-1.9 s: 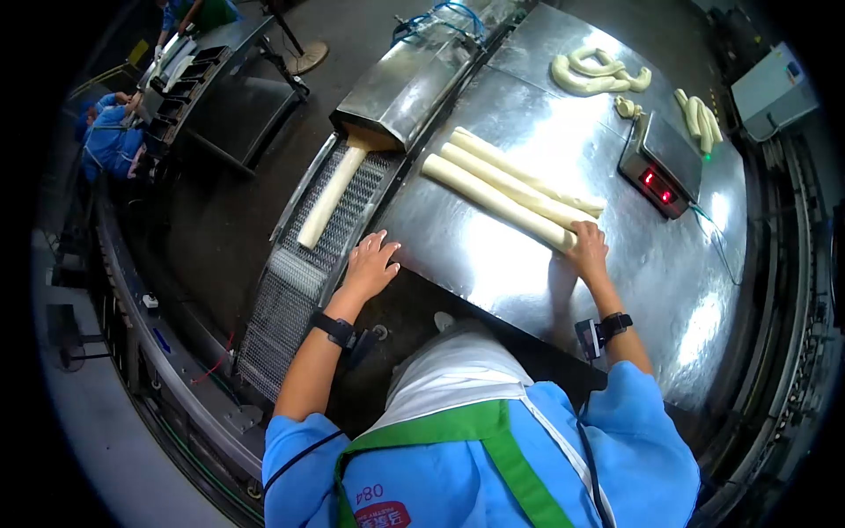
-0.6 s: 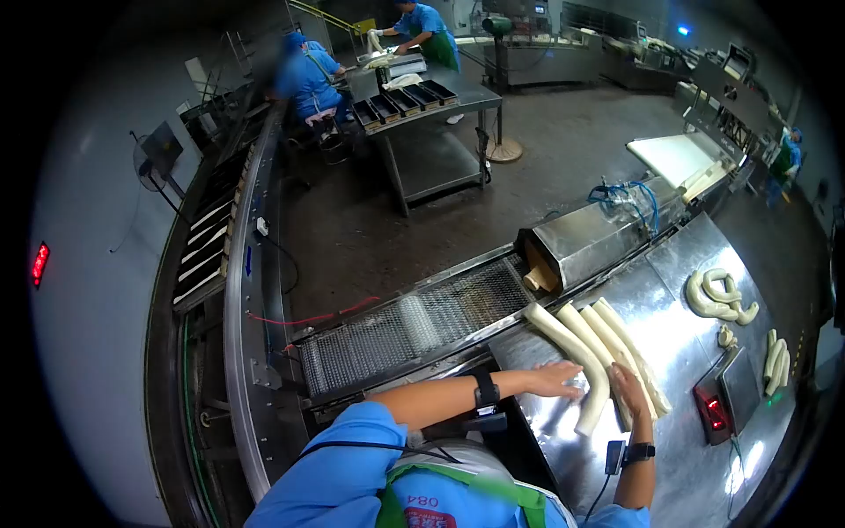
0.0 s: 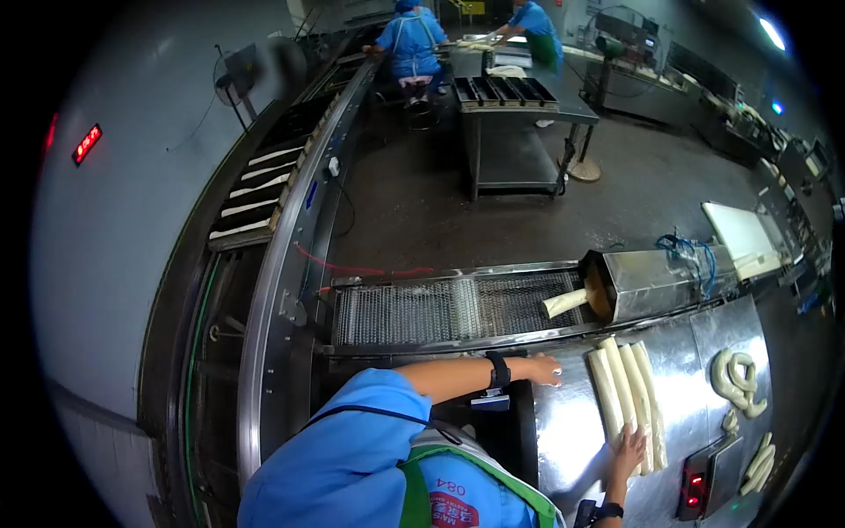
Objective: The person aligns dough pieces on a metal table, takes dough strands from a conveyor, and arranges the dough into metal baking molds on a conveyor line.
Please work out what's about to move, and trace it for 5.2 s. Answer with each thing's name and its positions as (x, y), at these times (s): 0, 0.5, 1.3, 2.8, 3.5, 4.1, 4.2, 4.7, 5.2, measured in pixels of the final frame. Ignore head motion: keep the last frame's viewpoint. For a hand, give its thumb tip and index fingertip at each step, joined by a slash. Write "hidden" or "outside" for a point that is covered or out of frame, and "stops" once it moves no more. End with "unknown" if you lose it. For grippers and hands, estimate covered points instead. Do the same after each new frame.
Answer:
pale dough strand: (622, 391) (622, 391) (622, 391) (617, 391) (606, 366) (303, 142) (260, 142) (244, 213) (244, 213)
pale dough strand: (606, 396) (606, 396) (606, 396) (600, 398) (588, 372) (291, 155) (265, 152) (245, 240) (249, 267)
pale dough strand: (565, 302) (565, 302) (545, 283) (449, 177) (249, 154) (242, 229) (232, 229) (232, 250) (214, 268)
pale dough strand: hidden hidden hidden (557, 307) (557, 307) (557, 307) (557, 307) (510, 298) (460, 288)
left hand: (557, 387)/(558, 373) (533, 336)/(537, 317) (508, 314)/(499, 304) (467, 225)/(464, 219) (267, 162)/(260, 162) (230, 229)/(228, 227) (221, 237)/(221, 232) (238, 265)/(238, 258) (234, 261)/(237, 260)
right hand: (609, 449)/(628, 427) (594, 463)/(614, 449) (606, 459)/(625, 446) (598, 464)/(621, 443) (589, 412)/(609, 407) (324, 132)/(338, 130) (277, 142)/(289, 134) (335, 231)/(334, 223) (447, 271)/(449, 259)

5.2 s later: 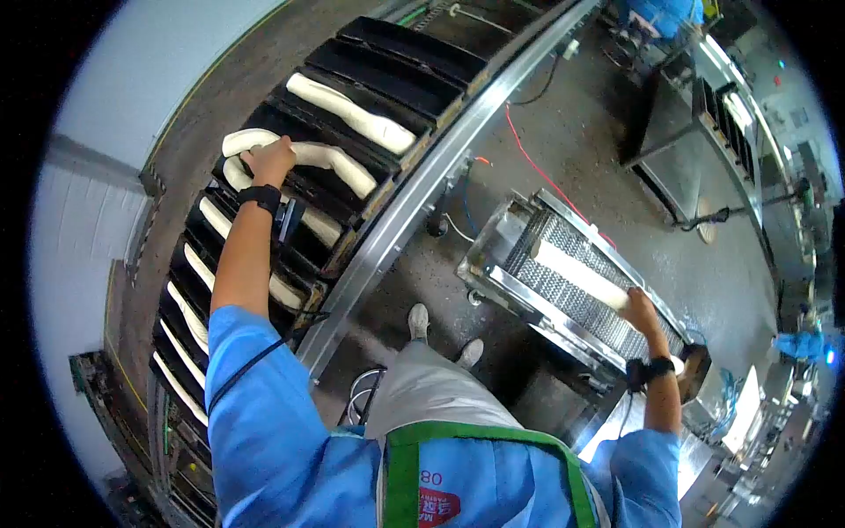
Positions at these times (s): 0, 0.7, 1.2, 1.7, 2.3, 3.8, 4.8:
pale dough strand: (351, 114) (351, 114) (334, 158) (224, 213) (224, 213) hidden hidden
pale dough strand: (306, 153) (290, 210) (229, 223) (229, 223) (229, 223) hidden hidden
pale dough strand: (589, 281) (349, 113) (349, 113) (349, 113) (258, 190) hidden hidden
pale dough strand: hidden hidden (650, 319) (643, 236) (295, 158) hidden hidden
pale dough strand: hidden hidden hidden hidden hidden (641, 340) (605, 453)
left hand: (283, 152)/(286, 145) (279, 198)/(280, 195) (304, 203)/(313, 192) (294, 188)/(304, 180) (279, 216)/(289, 205) (605, 308)/(622, 300) (591, 422)/(611, 419)
right hand: (620, 312)/(626, 294) (379, 48)/(387, 46) (602, 298)/(613, 280) (647, 200)/(659, 177) (386, 191)/(372, 174) (559, 457)/(571, 465) (566, 458)/(584, 459)

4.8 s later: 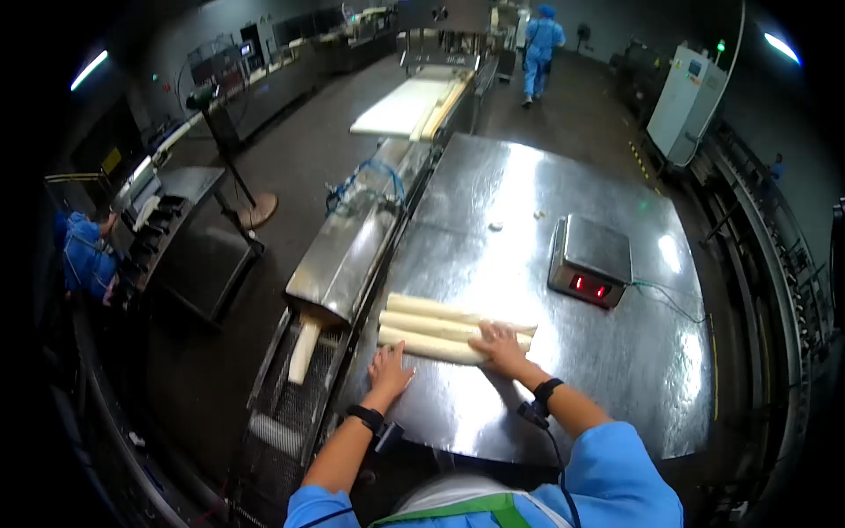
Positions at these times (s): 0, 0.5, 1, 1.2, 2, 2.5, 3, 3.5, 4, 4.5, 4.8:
pale dough strand: (446, 329) (442, 343) (430, 341) (445, 331) stops
pale dough strand: (433, 347) (437, 380) (426, 370) (427, 350) stops
pale dough strand: (304, 350) (304, 350) (304, 350) (304, 350) (288, 410) (422, 366) (423, 356) stops
pale dough strand: hidden hidden hidden hidden (289, 375) (289, 375) (289, 375) (276, 386) (273, 406) (268, 426) (365, 389)
left hand: (414, 375)/(402, 342) (408, 360)/(428, 337) (397, 357)/(405, 338) (338, 390)/(328, 367) (300, 448)/(292, 433) (401, 411)/(383, 385) (404, 387)/(389, 362) (287, 416)/(274, 398) (277, 450)/(263, 430) (286, 448)/(289, 443) (406, 426)/(399, 403)
right hand: (481, 366)/(471, 342) (493, 405)/(485, 382) (473, 396)/(473, 372) (482, 404)/(483, 380) (477, 379)/(477, 353) (478, 391)/(483, 358) (493, 375)/(483, 345) (490, 379)/(485, 357) (488, 376)/(486, 353) (486, 376)/(484, 354) (476, 380)/(480, 359)

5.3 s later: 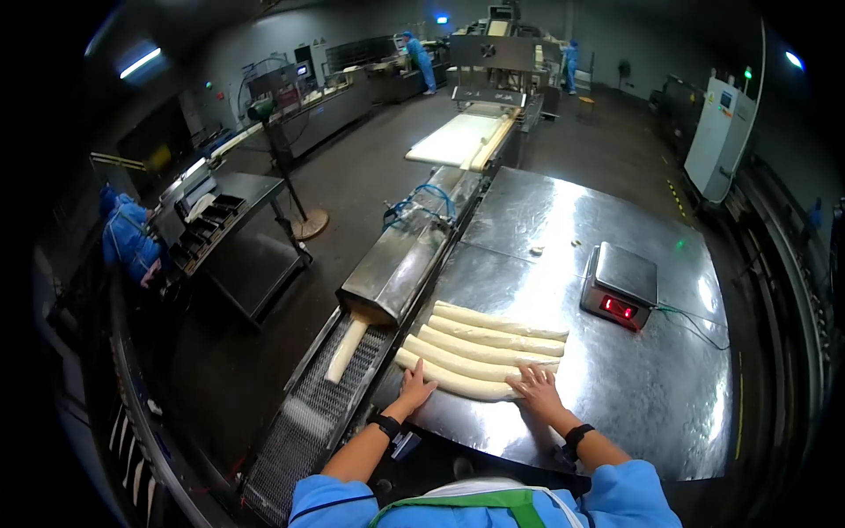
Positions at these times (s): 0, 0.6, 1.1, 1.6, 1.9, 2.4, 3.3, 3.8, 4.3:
pale dough strand: (466, 366) (466, 366) (466, 366) (466, 366) (466, 366) (458, 357) (455, 345) (441, 358) (455, 358)
pale dough strand: (456, 381) (473, 371) (473, 371) (473, 371) (473, 371) (468, 368) (465, 354) (450, 370) (456, 370)
pale dough strand: (346, 348) (346, 348) (303, 378) (267, 401) (269, 407) (246, 421) (120, 426) (164, 502) (164, 502)
pale dough strand: hidden hidden hidden (387, 332) (387, 332) (387, 332) (387, 332) (387, 332) (326, 399)
left hand: (437, 384)/(418, 358) (405, 385)/(399, 369) (307, 419)/(295, 410) (286, 435)/(275, 426) (278, 450)/(266, 435) (246, 442)/(256, 441) (114, 415)/(122, 414) (259, 408)/(255, 396) (254, 400)/(264, 400)
right hand: (520, 397)/(512, 378) (540, 406)/(536, 384) (527, 401)/(519, 380) (503, 393)/(496, 373) (491, 411)/(490, 388) (486, 414)/(483, 396) (471, 403)/(479, 384) (454, 427)/(462, 400) (470, 416)/(471, 390)

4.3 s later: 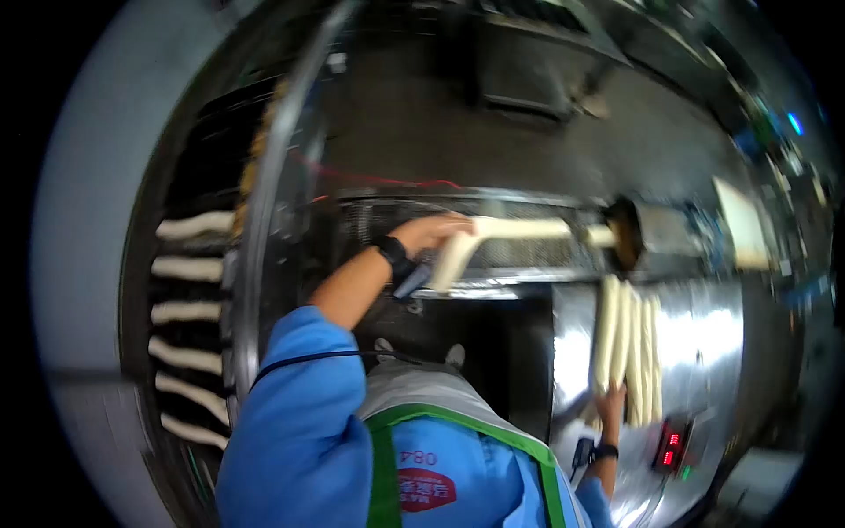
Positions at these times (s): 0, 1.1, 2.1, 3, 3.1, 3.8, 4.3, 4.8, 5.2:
pale dough strand: (621, 338) (255, 43) (240, 137) (240, 137) (240, 137) (240, 137) hidden hidden hidden
pale dough strand: (605, 335) (216, 78) (223, 161) (218, 153) (218, 147) (264, 80) hidden hidden hidden
pale dough strand: (482, 230) (212, 201) (216, 217) (212, 217) (212, 217) (212, 217) hidden hidden hidden
pale dough strand: (601, 236) (601, 236) (527, 140) (240, 32) (234, 67) (286, 57) (286, 57) hidden hidden
pale dough strand: hidden hidden hidden hidden hidden (536, 56) (554, 64) (608, 150) (622, 169)
left hand: (472, 231)/(473, 231) (193, 209)/(190, 203) (241, 208)/(236, 211) (254, 168)/(248, 171) (253, 162)/(246, 165) (364, 46)/(361, 42) (451, 64)/(449, 63) (543, 102)/(547, 99) (564, 132)/(572, 130)
right hand: (593, 390)/(611, 376) (194, 87)/(208, 70) (565, 155)/(562, 133) (253, 29)/(254, 38) (252, 57)/(256, 65) (454, 69)/(452, 60) (516, 62)/(518, 51) (614, 209)/(626, 208) (613, 220)/(635, 215)

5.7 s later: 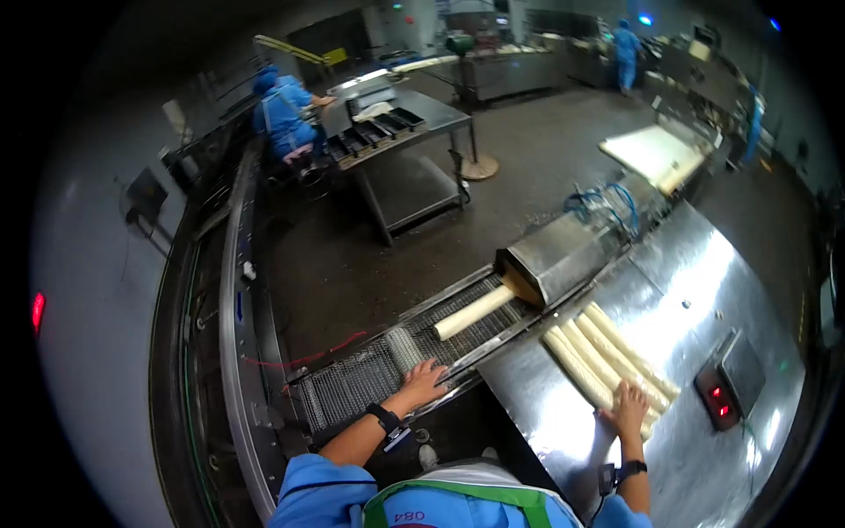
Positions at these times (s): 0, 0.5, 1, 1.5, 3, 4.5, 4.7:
pale dough strand: (474, 312) (457, 319) (454, 327) (552, 372) (579, 382) (588, 385) (588, 385)
pale dough strand: hidden hidden hidden (508, 292) (508, 292) (571, 401) (573, 400)
left hand: (446, 390)/(445, 367) (427, 352)/(424, 324) (451, 372)/(443, 352) (533, 392)/(529, 366) (551, 365)/(554, 351) (548, 400)/(544, 371) (558, 401)/(554, 370)
right hand: (598, 413)/(625, 382) (586, 407)/(601, 374) (583, 397)/(597, 365) (581, 413)/(596, 387) (619, 432)/(630, 412) (596, 441)/(613, 419) (610, 441)/(612, 419)

